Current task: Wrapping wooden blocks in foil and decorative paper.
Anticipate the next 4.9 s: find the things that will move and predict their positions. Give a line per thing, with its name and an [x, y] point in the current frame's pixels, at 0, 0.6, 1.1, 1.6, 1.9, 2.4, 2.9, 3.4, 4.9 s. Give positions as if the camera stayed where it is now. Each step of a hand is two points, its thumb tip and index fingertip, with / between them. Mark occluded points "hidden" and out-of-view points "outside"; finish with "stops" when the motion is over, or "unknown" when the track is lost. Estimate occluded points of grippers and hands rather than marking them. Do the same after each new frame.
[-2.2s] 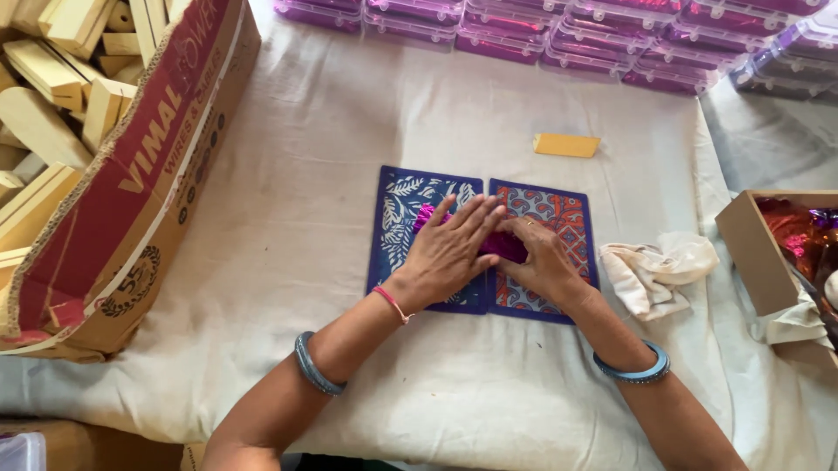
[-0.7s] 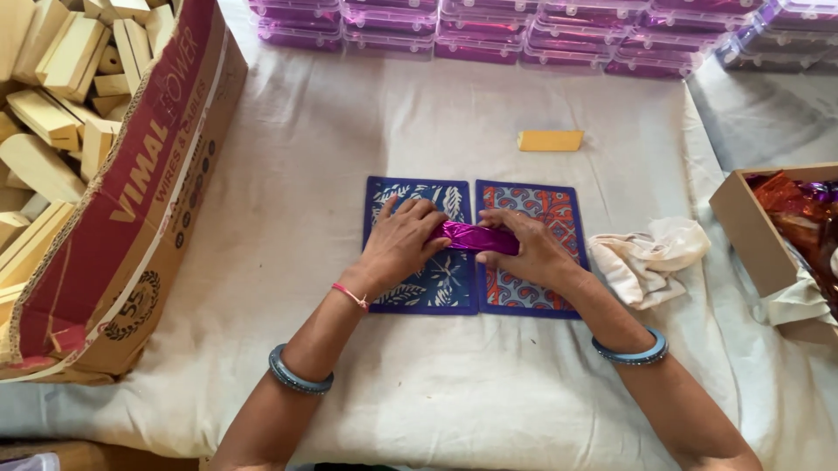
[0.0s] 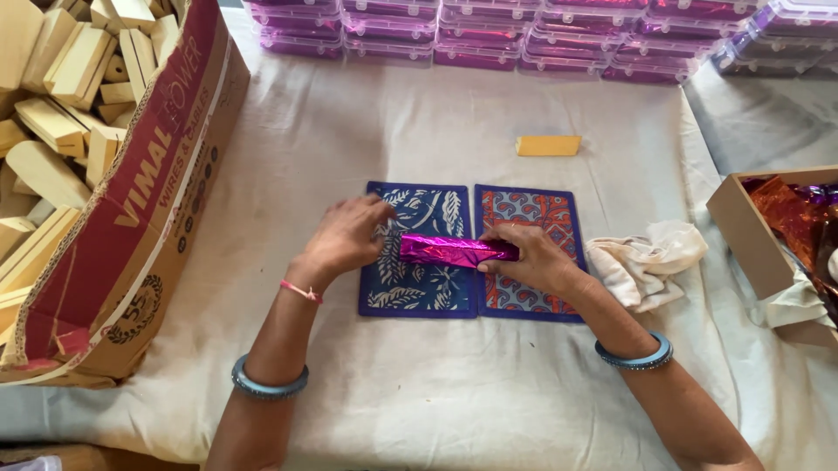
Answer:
magenta foil-wrapped block: [458, 251] [464, 250] [453, 236] [452, 219] [448, 153] [438, 133] [429, 130] [441, 127] [441, 127]
yellow wooden block: [547, 145] [547, 145] [547, 145] [547, 145] [547, 145] [547, 145] [547, 145] [535, 151] [538, 186]
left hand: [394, 242]/[401, 220] [443, 260]/[431, 238] [428, 244]/[414, 223] [416, 215]/[400, 196] [398, 200]/[386, 182] [406, 220]/[395, 193] [405, 227]/[401, 205] [407, 225]/[403, 207] outside
right hand: [480, 269]/[484, 238] [483, 268]/[486, 241] [512, 235]/[501, 208] [485, 227]/[490, 212] [476, 158]/[482, 159] [468, 132]/[488, 130] [418, 157]/[423, 120] [525, 153]/[533, 125] [543, 199]/[549, 177]

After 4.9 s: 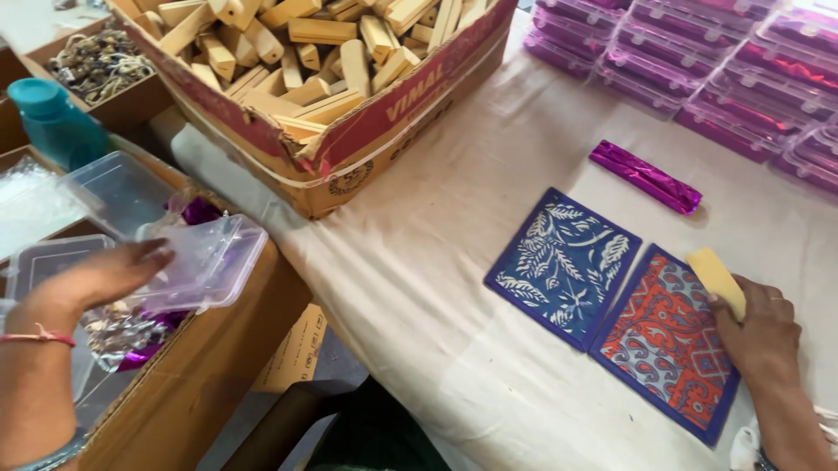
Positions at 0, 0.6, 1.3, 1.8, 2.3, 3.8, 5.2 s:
yellow wooden block: [717, 281] [722, 280] [720, 286] [722, 287] [723, 283] [758, 277] [726, 277]
magenta and silver foil sheet: [199, 211] [203, 216] hidden hidden [155, 241] [609, 302] [602, 306]
left hand: [162, 255]/[150, 237] [174, 223]/[171, 209] unknown
right hand: [713, 298]/[733, 281] [720, 298]/[741, 281] [714, 305]/[734, 283] [715, 305]/[735, 282] [714, 300]/[736, 278] [659, 301]/[672, 286] [727, 299]/[751, 286]

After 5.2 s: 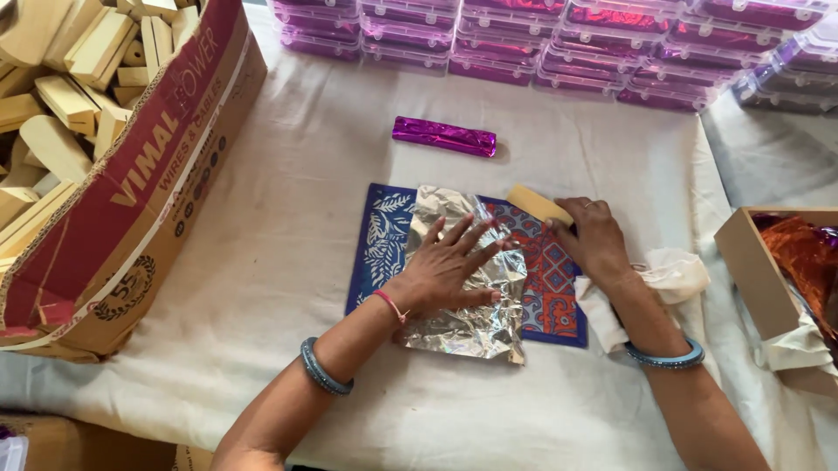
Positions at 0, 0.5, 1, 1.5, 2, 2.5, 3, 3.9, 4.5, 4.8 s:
yellow wooden block: [540, 207] [460, 246] [463, 225] [473, 223] [472, 224] [472, 225] [467, 220] [465, 222] [474, 228] [476, 227]
left hand: [499, 298]/[504, 238] [498, 296]/[509, 243] [495, 297]/[496, 252] [471, 310]/[481, 268] [469, 311]/[480, 274] [468, 310]/[478, 273] [487, 349]/[501, 302] [483, 348]/[498, 295] [454, 236]/[460, 212] [463, 239]/[465, 206]
right hand: [551, 219]/[563, 200] [488, 269]/[489, 246] [484, 237]/[490, 224] [497, 230]/[500, 214] [499, 234]/[499, 212] [483, 237]/[487, 214] [488, 234]/[485, 211] [499, 222]/[506, 197] [501, 231]/[507, 209] [511, 216]/[519, 194]

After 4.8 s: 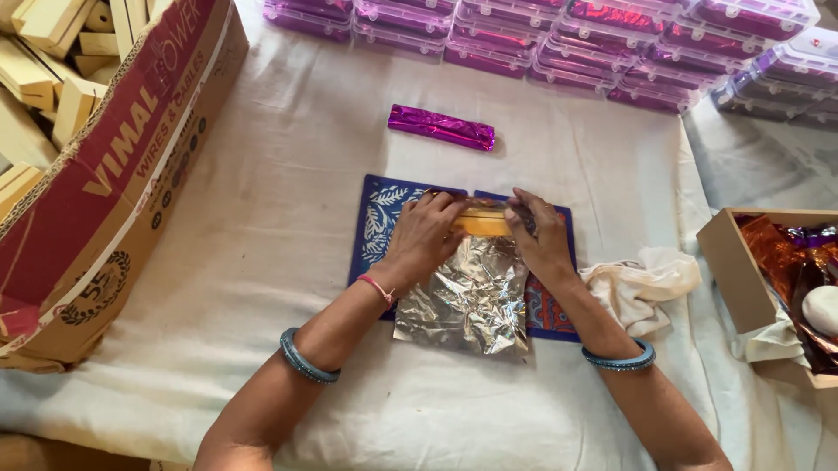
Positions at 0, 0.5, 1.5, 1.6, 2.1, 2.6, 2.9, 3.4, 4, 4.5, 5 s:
yellow wooden block: [482, 224] [480, 229] [472, 239] [473, 239] [475, 245] [478, 252] [483, 247] [490, 240] hidden hidden hidden
left hand: [463, 236]/[466, 201] [450, 232]/[459, 212] [445, 224]/[457, 193] [446, 223]/[458, 198] [446, 237]/[458, 220] [450, 243]/[464, 232] [452, 246]/[464, 229] [462, 232]/[473, 215] [444, 209]/[439, 206] [402, 188]/[405, 182] [437, 185]/[426, 193]
right hand: [509, 212]/[517, 191] [509, 215]/[511, 201] [506, 236]/[504, 227] [505, 238]/[503, 229] [504, 246]/[502, 242] [507, 250]/[507, 244] [496, 253]/[506, 245] [508, 231]/[516, 213] stops

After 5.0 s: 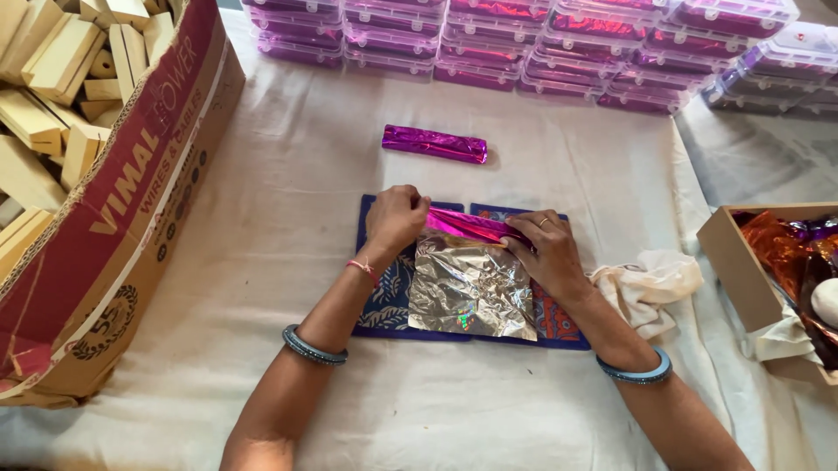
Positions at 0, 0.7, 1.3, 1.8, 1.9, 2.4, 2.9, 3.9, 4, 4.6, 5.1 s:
magenta and silver foil sheet: [473, 272] [479, 276] [485, 273] [487, 272] [488, 267] [483, 267] [484, 270] [487, 261] [488, 262] [485, 255] [483, 252]
left hand: [430, 199]/[421, 207] [461, 236]/[465, 217] [464, 239]/[471, 217] [460, 261]/[478, 216] [479, 301]/[492, 252] [493, 343]/[494, 289] [496, 343]/[496, 289] [498, 346]/[497, 295] [498, 347]/[497, 294] [490, 344]/[487, 283] [489, 343]/[490, 287]
right hand: [505, 241]/[508, 222] [505, 244]/[513, 221] [507, 239]/[514, 221] [508, 245]/[515, 228] [508, 245]/[515, 228] [506, 253]/[518, 238] [501, 256]/[499, 227] [509, 251]/[509, 239] [509, 252]/[507, 231] stops

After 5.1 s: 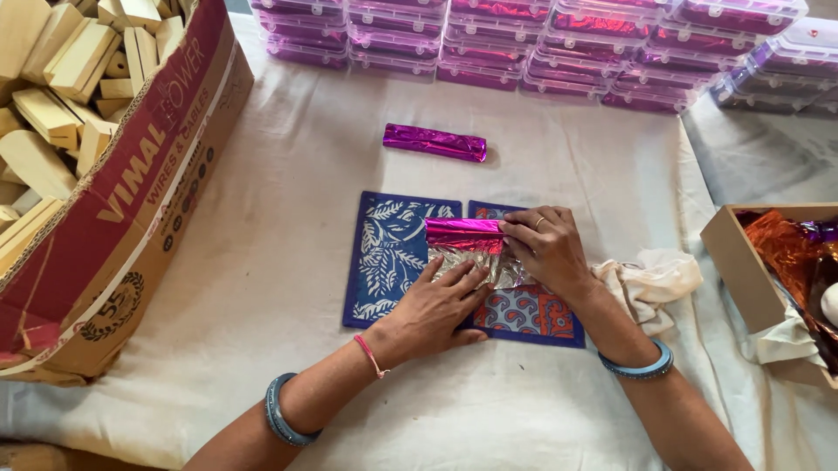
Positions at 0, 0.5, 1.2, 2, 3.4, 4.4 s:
left hand: [486, 339]/[489, 284] [487, 338]/[489, 283] [483, 338]/[489, 281] [470, 280]/[454, 271] [466, 260]/[459, 227] [445, 240]/[436, 219]
right hand: [506, 239]/[503, 224] [508, 252]/[506, 240] [509, 243]/[509, 222] [514, 257]/[507, 236] [501, 271]/[493, 240] [497, 270]/[489, 241]

